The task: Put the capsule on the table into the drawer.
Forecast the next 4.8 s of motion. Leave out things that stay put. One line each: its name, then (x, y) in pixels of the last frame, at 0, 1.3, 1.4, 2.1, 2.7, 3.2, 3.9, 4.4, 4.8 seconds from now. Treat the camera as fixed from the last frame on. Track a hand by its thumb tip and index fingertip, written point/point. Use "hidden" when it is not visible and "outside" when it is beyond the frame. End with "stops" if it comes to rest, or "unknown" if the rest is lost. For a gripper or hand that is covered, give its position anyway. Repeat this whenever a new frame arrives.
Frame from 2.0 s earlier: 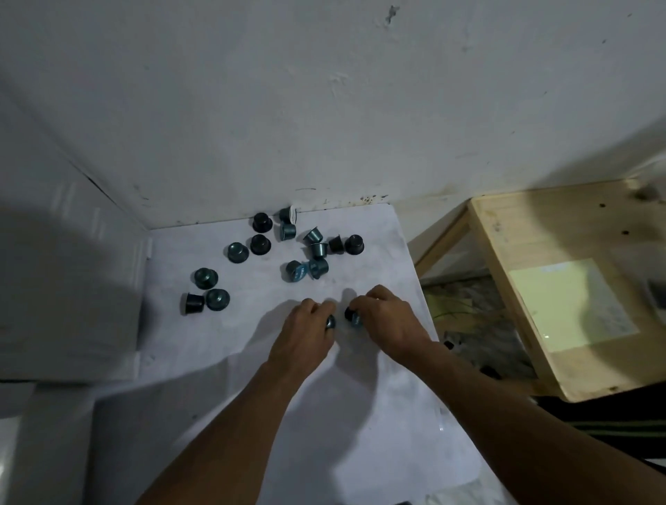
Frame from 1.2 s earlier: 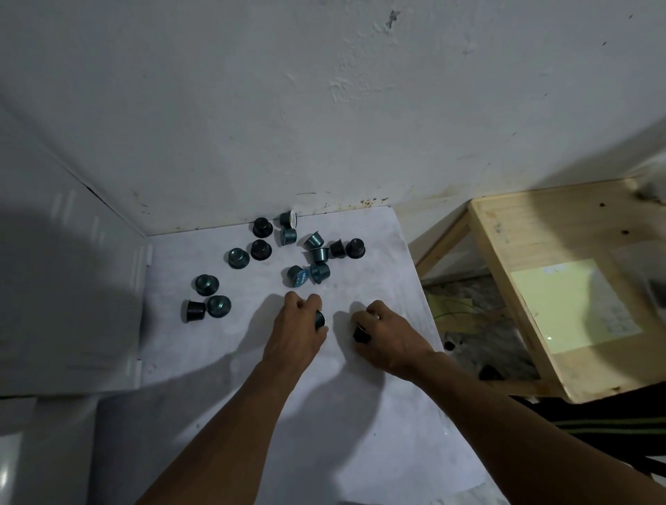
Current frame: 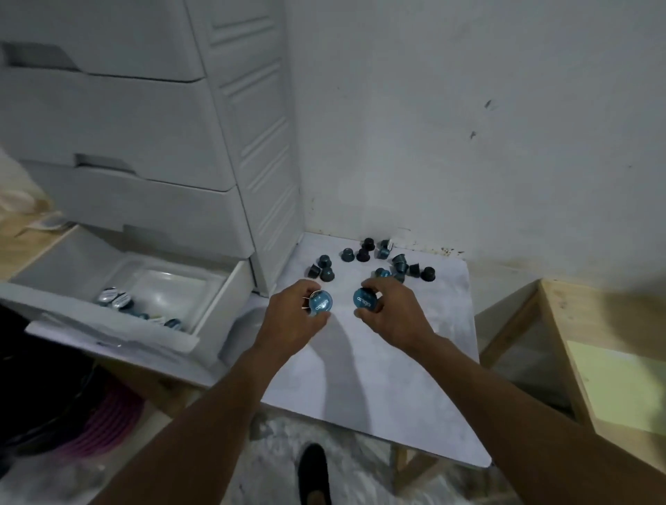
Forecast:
teal-lidded coffee capsule: (319, 302) (80, 264) (90, 264) (138, 281) (146, 286) (140, 299) stops
teal-lidded coffee capsule: (365, 299) (138, 267) (141, 267) (160, 286) (164, 292) (154, 301) stops
left hand: (331, 312)/(321, 291) (81, 273)/(84, 254) (89, 274)/(95, 254) (127, 288)/(144, 277) (140, 290)/(152, 282) (139, 293)/(144, 291) (133, 294)/(141, 294) (125, 258)/(132, 255) (123, 270)/(132, 260)
right hand: (355, 312)/(362, 286) (136, 279)/(138, 259) (141, 278)/(141, 260) (153, 292)/(164, 277) (157, 295)/(166, 284) (154, 297)/(161, 293) (149, 301)/(158, 297) (163, 272)/(176, 268) (158, 281)/(181, 272)

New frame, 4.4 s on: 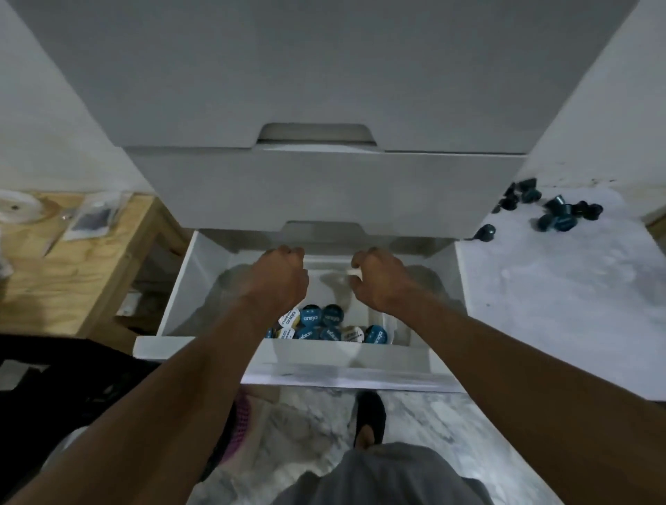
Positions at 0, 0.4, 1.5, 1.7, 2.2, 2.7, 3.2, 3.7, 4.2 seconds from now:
dark teal-lidded coffee capsule: (471, 233) (471, 233) (471, 233) (471, 233) (471, 233) (480, 235) (528, 236) (601, 275) (551, 330)
white-lidded coffee capsule: (486, 232) (486, 232) (486, 232) (486, 232) (485, 233) (492, 237) (556, 229) (636, 262) (590, 293)
left hand: (300, 265)/(295, 257) (364, 289)/(354, 270) (536, 269)/(528, 268) (509, 248)/(502, 241) (486, 222)/(479, 206) (491, 229)/(478, 218) (548, 234)/(529, 217) (641, 276)/(612, 250) (578, 348)/(576, 328)
right hand: (353, 273)/(356, 262) (423, 294)/(431, 274) (623, 265)/(609, 243) (580, 248)/(567, 227) (496, 226)/(484, 213) (503, 230)/(504, 227) (571, 230)/(569, 228) (658, 274)/(653, 247) (610, 313)/(598, 286)

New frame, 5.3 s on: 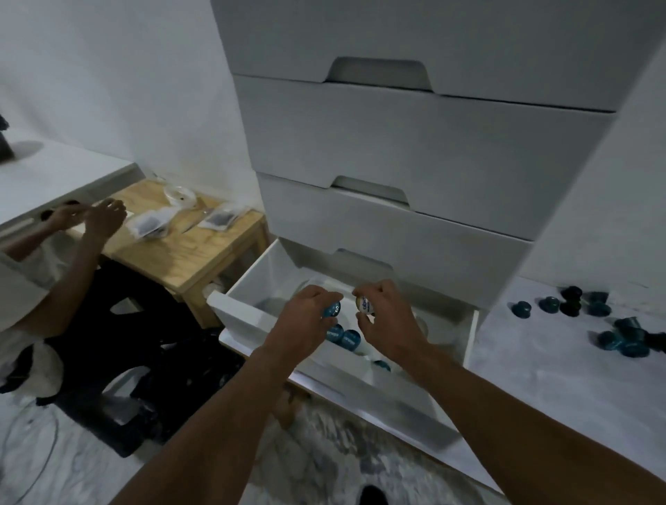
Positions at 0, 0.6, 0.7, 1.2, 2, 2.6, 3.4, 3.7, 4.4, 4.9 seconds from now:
dark teal-lidded coffee capsule: (331, 309) (339, 299) (340, 302) (361, 319) (368, 335) (366, 343) stops
white-lidded coffee capsule: (365, 305) (381, 320) (384, 323) (390, 333) (390, 341) (384, 350) stops
left hand: (334, 316)/(339, 290) (338, 311)/(348, 289) (337, 315)/(349, 294) (356, 331)/(371, 312) (364, 343)/(376, 328) (363, 335)/(376, 333) (365, 332)/(374, 324) (364, 309)/(364, 299) (518, 370)/(510, 345) outside
right hand: (360, 315)/(354, 293) (372, 327)/(377, 305) (376, 331)/(381, 308) (380, 338)/(388, 317) (380, 341)/(387, 323) (386, 339)/(384, 336) (387, 334)/(389, 324) (398, 315)/(408, 313) (558, 404)/(581, 400) outside

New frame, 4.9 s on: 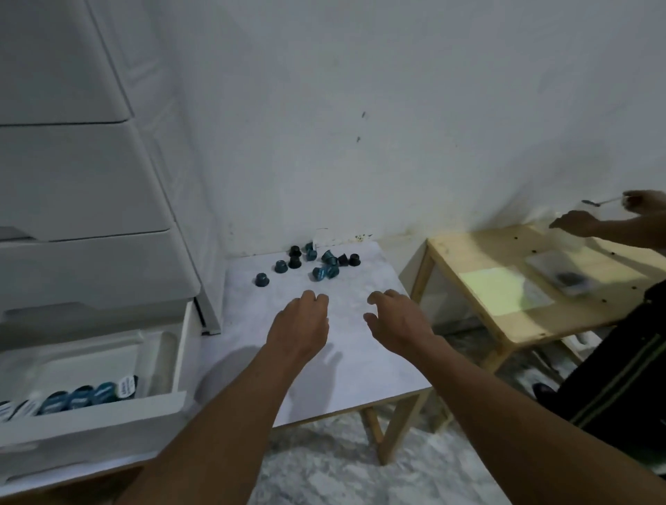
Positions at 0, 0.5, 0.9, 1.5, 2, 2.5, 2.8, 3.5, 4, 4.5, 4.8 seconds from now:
teal coffee capsule: (318, 274) (318, 274) (321, 273) (318, 277) (316, 278) (313, 268) (313, 264) (228, 342) outside outside outside
teal coffee capsule: (331, 272) (331, 272) (332, 270) (333, 280) (339, 281) (338, 270) (342, 263) (276, 317) (102, 376) (29, 358) (44, 349)
left hand: (325, 310)/(321, 306) (313, 269)/(322, 261) (316, 263)/(319, 263) (313, 269)/(319, 264) (317, 272)/(312, 261) (316, 267)/(311, 252) (319, 267)/(311, 250) (236, 353)/(224, 334) (4, 446)/outside outside outside
right hand: (368, 310)/(371, 300) (353, 268)/(352, 257) (333, 260)/(329, 255) (333, 269)/(327, 267) (332, 272)/(335, 272) (331, 270)/(333, 258) (338, 267)/(338, 253) (276, 332)/(270, 305) (90, 406)/(87, 377) (16, 377)/(15, 355) (38, 357)/(34, 342)

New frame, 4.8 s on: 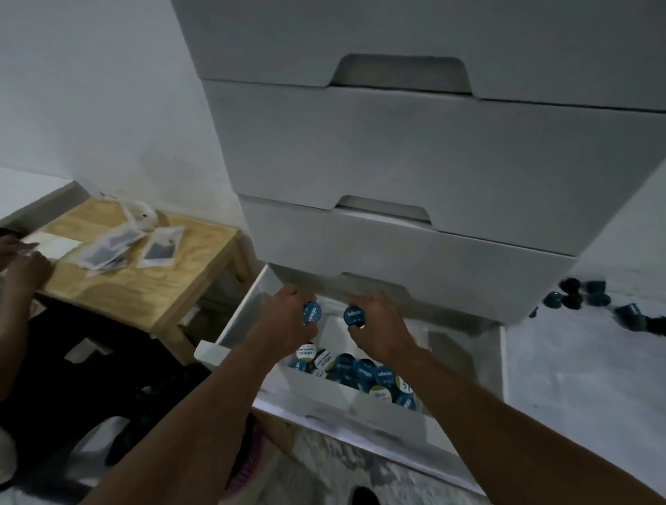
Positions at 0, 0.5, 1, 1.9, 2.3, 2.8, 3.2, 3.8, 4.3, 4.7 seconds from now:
teal coffee capsule: (311, 312) (318, 320) (325, 331) (320, 331) (319, 331) (318, 331) (316, 332) stops
teal coffee capsule: (354, 315) (346, 326) (350, 331) (337, 334) (336, 336) stops
left hand: (316, 320)/(315, 298) (317, 327)/(319, 315) (321, 330)/(329, 314) (319, 328)/(320, 316) (319, 327)/(318, 317) (320, 321)/(323, 307) (322, 316)/(317, 307) (453, 395)/(448, 376) outside outside
right hand: (356, 325)/(351, 308) (343, 334)/(341, 316) (347, 340)/(346, 317) (338, 338)/(334, 321) (336, 339)/(332, 323) (341, 333)/(340, 313) (366, 331)/(368, 319) (528, 423)/(541, 400) outside outside

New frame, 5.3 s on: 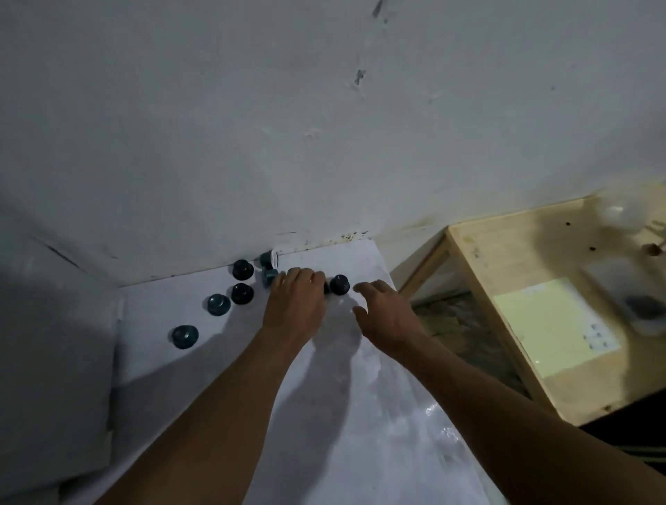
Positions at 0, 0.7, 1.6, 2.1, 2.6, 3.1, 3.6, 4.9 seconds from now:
black teal-lidded coffee capsule: (326, 287) (327, 287) (329, 461) outside hidden outside outside outside
black teal-lidded coffee capsule: (339, 284) (342, 286) (405, 429) outside outside outside outside outside
left hand: (315, 296)/(318, 283) (317, 293)/(318, 286) (356, 457)/(331, 445) outside unknown
right hand: (357, 305)/(355, 283) (342, 285)/(341, 280) (385, 442)/(404, 427) outside outside outside outside outside

